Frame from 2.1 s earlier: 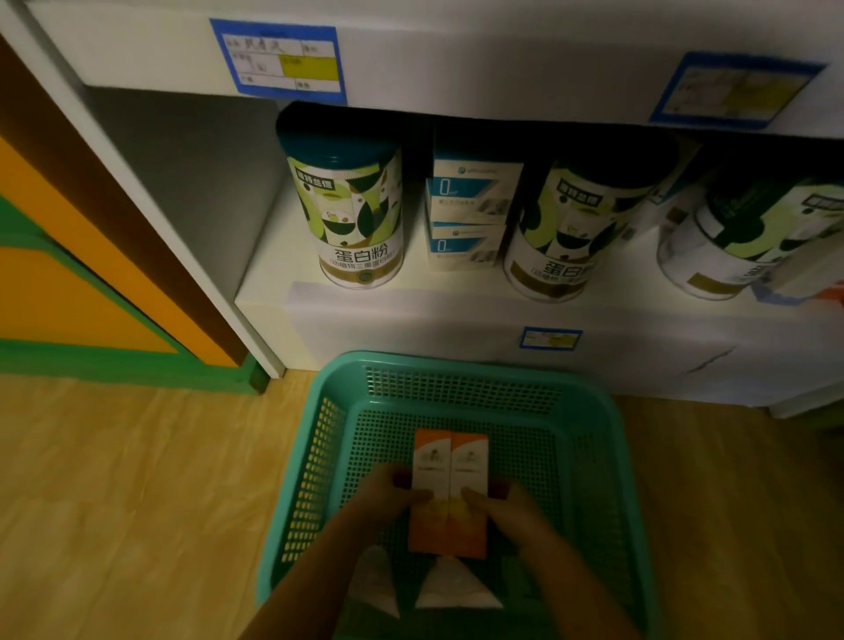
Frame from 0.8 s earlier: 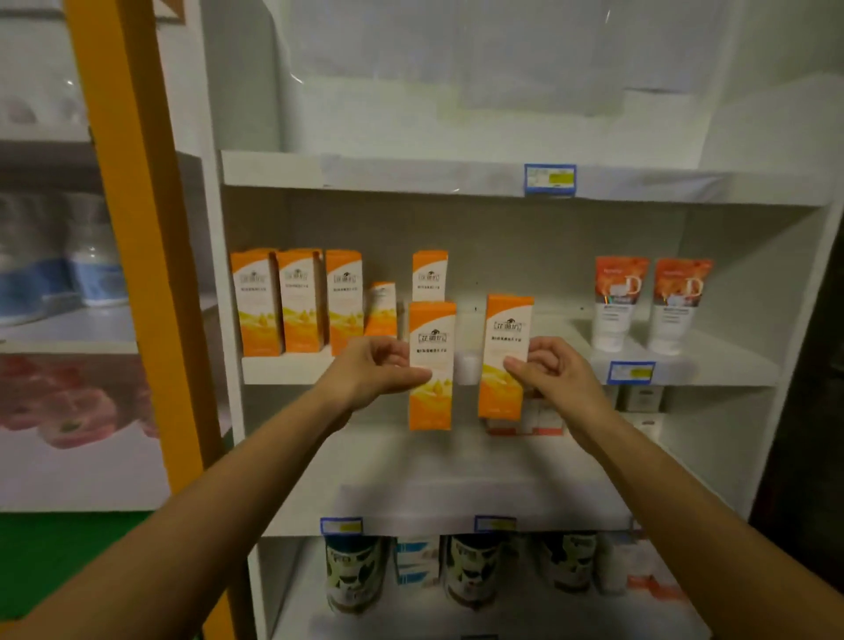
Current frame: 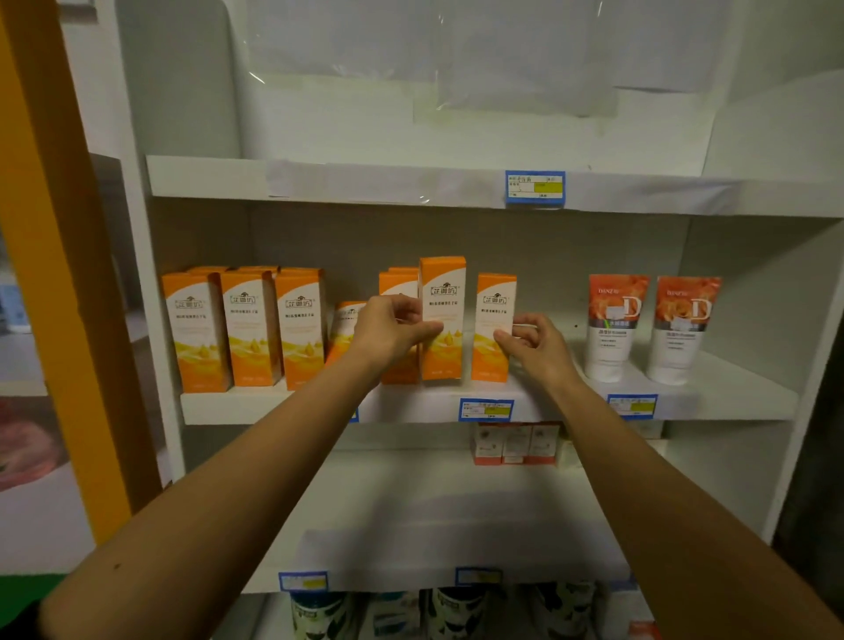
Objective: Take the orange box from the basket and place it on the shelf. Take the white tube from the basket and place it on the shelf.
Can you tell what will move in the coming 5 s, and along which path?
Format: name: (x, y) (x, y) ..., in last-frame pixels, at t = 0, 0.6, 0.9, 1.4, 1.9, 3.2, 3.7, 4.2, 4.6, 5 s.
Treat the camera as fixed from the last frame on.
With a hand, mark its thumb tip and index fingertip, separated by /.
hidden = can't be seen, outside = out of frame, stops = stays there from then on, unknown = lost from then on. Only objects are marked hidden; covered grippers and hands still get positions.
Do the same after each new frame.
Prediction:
orange and white box: (442, 318) (453, 330) (455, 330) (453, 320) stops
white tube with orange top: outside outside outside outside outside outside outside (482, 417) (512, 334) (528, 313)
white tube with orange top: outside outside outside outside outside outside outside (602, 385) (586, 314) (579, 329)
left hand: (438, 319)/(425, 302) (448, 331)/(432, 315) (440, 333)/(431, 315) (416, 419)/(415, 417) outside outside outside (489, 392)/(470, 382) (523, 304)/(508, 294) (541, 284)/(526, 270)
right hand: (495, 333)/(508, 321) (538, 334)/(534, 329) (538, 338)/(532, 333) (512, 433)/(507, 422) outside outside outside (615, 380)/(611, 341) (592, 300)/(601, 280) (594, 307)/(600, 285)

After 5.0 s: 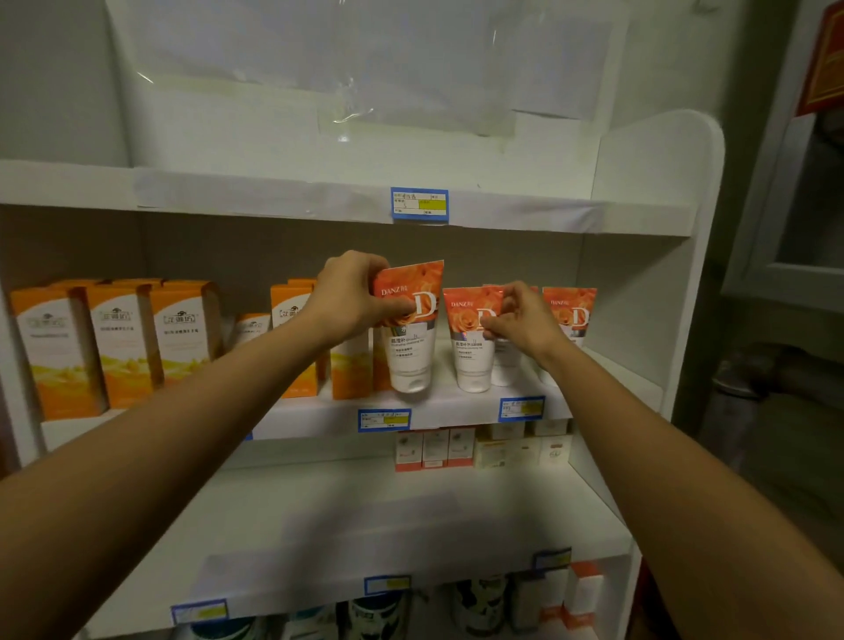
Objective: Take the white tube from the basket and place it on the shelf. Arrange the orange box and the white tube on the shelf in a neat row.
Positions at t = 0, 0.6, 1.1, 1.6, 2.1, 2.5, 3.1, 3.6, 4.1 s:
white tube with orange top: (409, 326) (444, 334) (440, 343) (434, 335) stops
left hand: (418, 298)/(406, 285) (454, 306)/(439, 289) (451, 314)/(438, 284) (419, 319)/(412, 281) (235, 376)/(227, 371) (159, 313)/(145, 314) (127, 306)/(134, 258) (106, 319)/(146, 287) (110, 318)/(143, 285)
right hand: (483, 317)/(490, 296) (524, 305)/(531, 282) (518, 312)/(518, 293) (498, 334)/(496, 311) (356, 354)/(345, 338) (256, 323)/(243, 310) (158, 312)/(189, 248) (154, 318)/(177, 285) (157, 314)/(177, 275)

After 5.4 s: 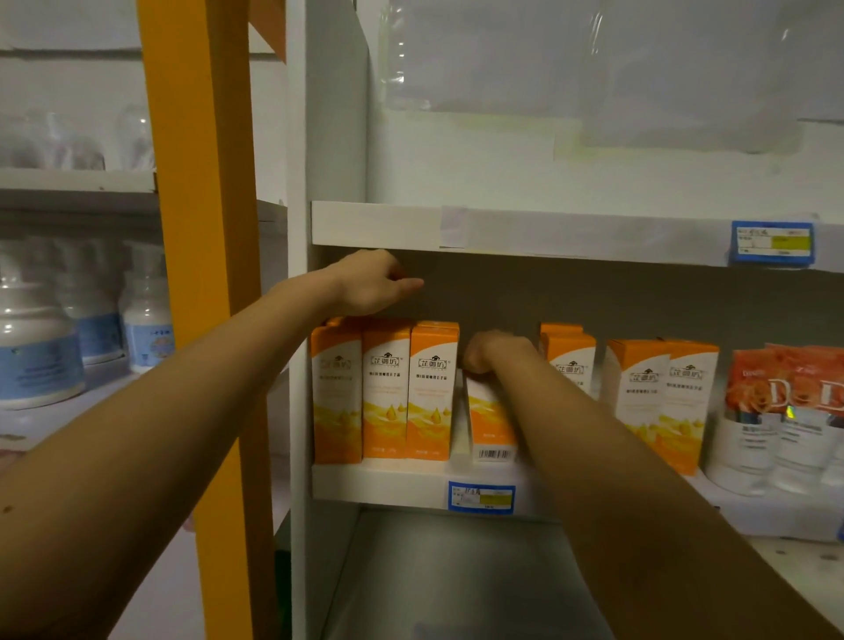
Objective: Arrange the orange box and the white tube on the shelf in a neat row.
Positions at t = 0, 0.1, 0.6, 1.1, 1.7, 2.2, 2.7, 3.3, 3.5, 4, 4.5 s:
orange and white box: (489, 416) (489, 418) (496, 419) (501, 401) (501, 403) (499, 398) (502, 397) (494, 399) (492, 398) (482, 396) (495, 402)
orange and white box: hidden hidden hidden (476, 308) (474, 308) (473, 337) (467, 349) (470, 326) hidden hidden hidden
left hand: (423, 278)/(405, 297) (425, 278)/(407, 294) (425, 281)/(403, 299) (432, 297)/(414, 303) (471, 294)/(460, 291) (479, 313)/(464, 296) (474, 319)/(461, 299) (468, 328)/(468, 317) (469, 324)/(461, 332) (478, 309)/(474, 324) (492, 283)/(487, 298)
right hand: (467, 362)/(476, 367) (459, 375)/(476, 373) (465, 369)/(480, 368) (457, 331)/(488, 331) (460, 332)/(492, 311) (465, 314)/(492, 306) (466, 330)/(480, 322) (458, 338)/(470, 328) (467, 345)/(470, 332) (470, 358)/(462, 329) (492, 296)/(483, 296)

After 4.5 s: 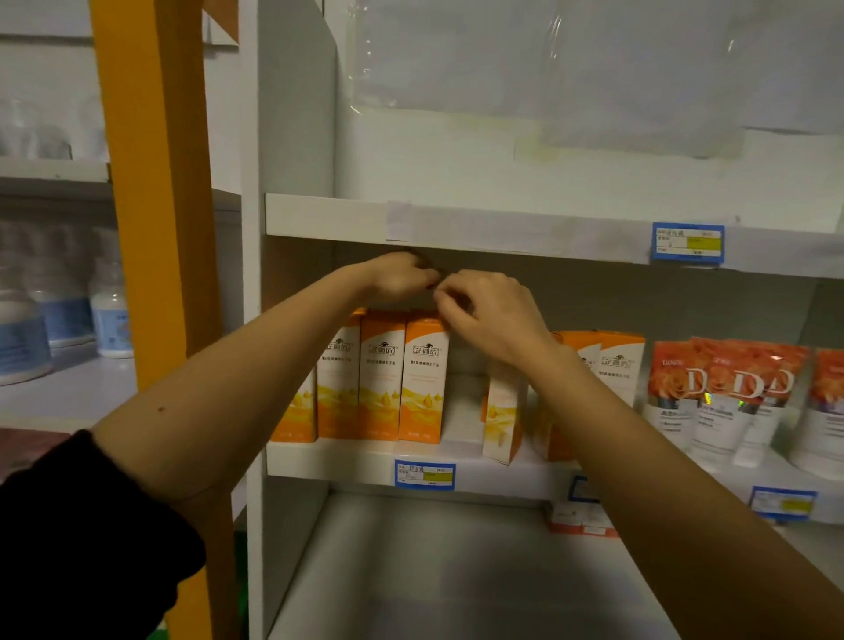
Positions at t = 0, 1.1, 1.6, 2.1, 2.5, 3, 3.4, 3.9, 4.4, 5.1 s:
orange and white box: (572, 389) (572, 389) (572, 389) (572, 389) (572, 389) (572, 389) (572, 389) (573, 394) (540, 391) (533, 390)
orange and white box: (620, 372) (620, 372) (620, 372) (620, 372) (620, 372) (620, 372) (620, 372) (625, 393) (599, 381) (537, 313)
orange and white box: (504, 405) (519, 394) (502, 388) (472, 383) stops
orange and white box: hidden (494, 364) (465, 367) hidden hidden hidden hidden hidden hidden hidden
left hand: (440, 276)/(439, 290) (508, 330)/(501, 319) (475, 324)/(467, 307) (463, 322)/(462, 313) (467, 312)/(463, 312) (487, 296)/(473, 304) (575, 328)/(545, 312) (571, 349)/(544, 342) (539, 344)/(522, 342) (527, 341)/(513, 311)
right hand: (435, 287)/(430, 287) (528, 363)/(499, 328) (498, 353)/(482, 325) (472, 347)/(463, 319) (465, 345)/(458, 318) (533, 296)/(520, 286) (599, 317)/(587, 303) (609, 347)/(610, 334) (584, 335)/(587, 317) (528, 317)/(523, 297)

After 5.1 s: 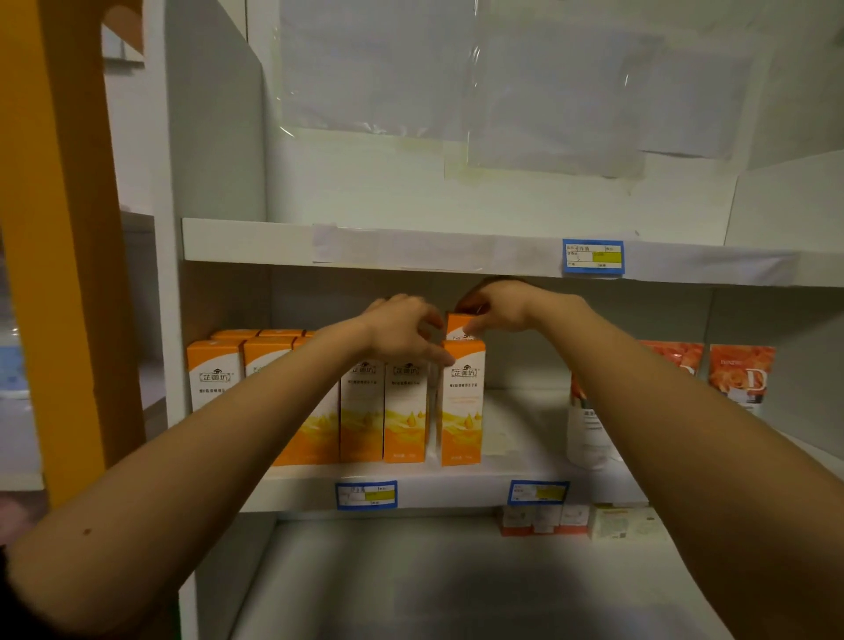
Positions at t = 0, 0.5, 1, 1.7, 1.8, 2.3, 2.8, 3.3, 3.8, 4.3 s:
orange and white box: (462, 402) (462, 404) (456, 397) (453, 396) (451, 397) (451, 397) stops
orange and white box: (462, 327) (451, 341) hidden hidden hidden hidden hidden hidden hidden hidden
orange and white box: (316, 416) (316, 416) (316, 416) (316, 416) (316, 416) (316, 416) (316, 416) (316, 416) (300, 401) (305, 402)
left hand: (458, 354)/(446, 325) (467, 363)/(454, 340) (454, 354)/(447, 335) (406, 340)/(389, 310) (403, 346)/(387, 314) (414, 360)/(408, 330) (411, 362)/(403, 333) (357, 292)/(341, 301) (313, 370)/(316, 335) (310, 375)/(328, 344)
right hand: (461, 330)/(458, 311) (451, 328)/(450, 343) (453, 372)/(443, 338) (461, 369)/(448, 332) (460, 369)/(446, 330) (447, 373)/(439, 334) (426, 384)/(448, 321) (420, 368)/(457, 318) (348, 354)/(370, 292) (361, 376)/(368, 345)

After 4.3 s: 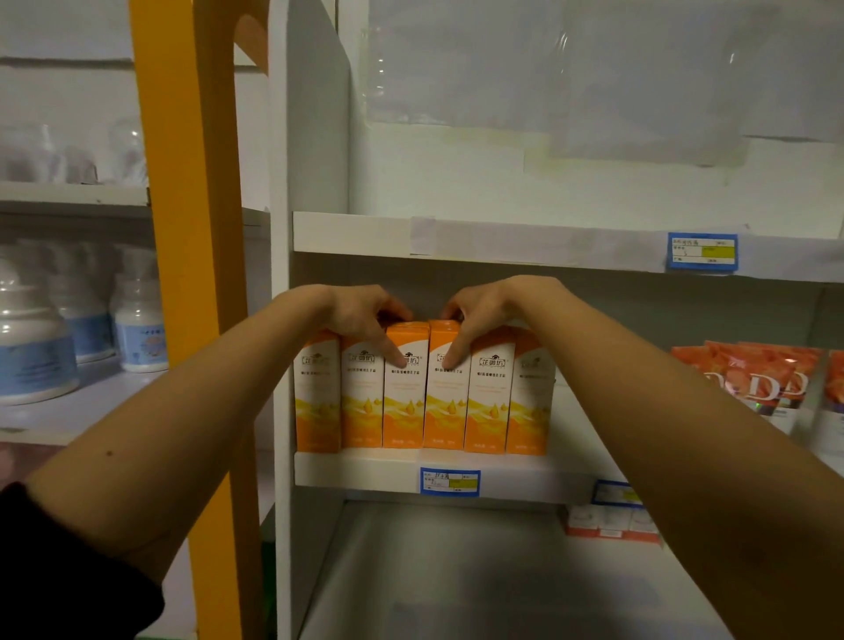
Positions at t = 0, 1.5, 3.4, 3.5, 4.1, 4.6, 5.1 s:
white tube with orange top: (692, 363) (692, 363) (692, 363) (692, 363) (692, 363) (713, 412) (642, 391)
white tube with orange top: (752, 376) (752, 376) (752, 376) (752, 376) (752, 376) (775, 413) (750, 410)
orange and white box: (446, 388) (461, 374) stops
orange and white box: (488, 392) (487, 393) (521, 403) stops
left hand: (402, 363)/(412, 334) (325, 366)/(356, 322) unknown
right hand: (449, 367)/(450, 337) (498, 370)/(486, 344) (596, 354)/(578, 301) (628, 342)/(611, 299) (786, 348)/(766, 330) (770, 358)/(764, 347) (743, 345)/(744, 342)

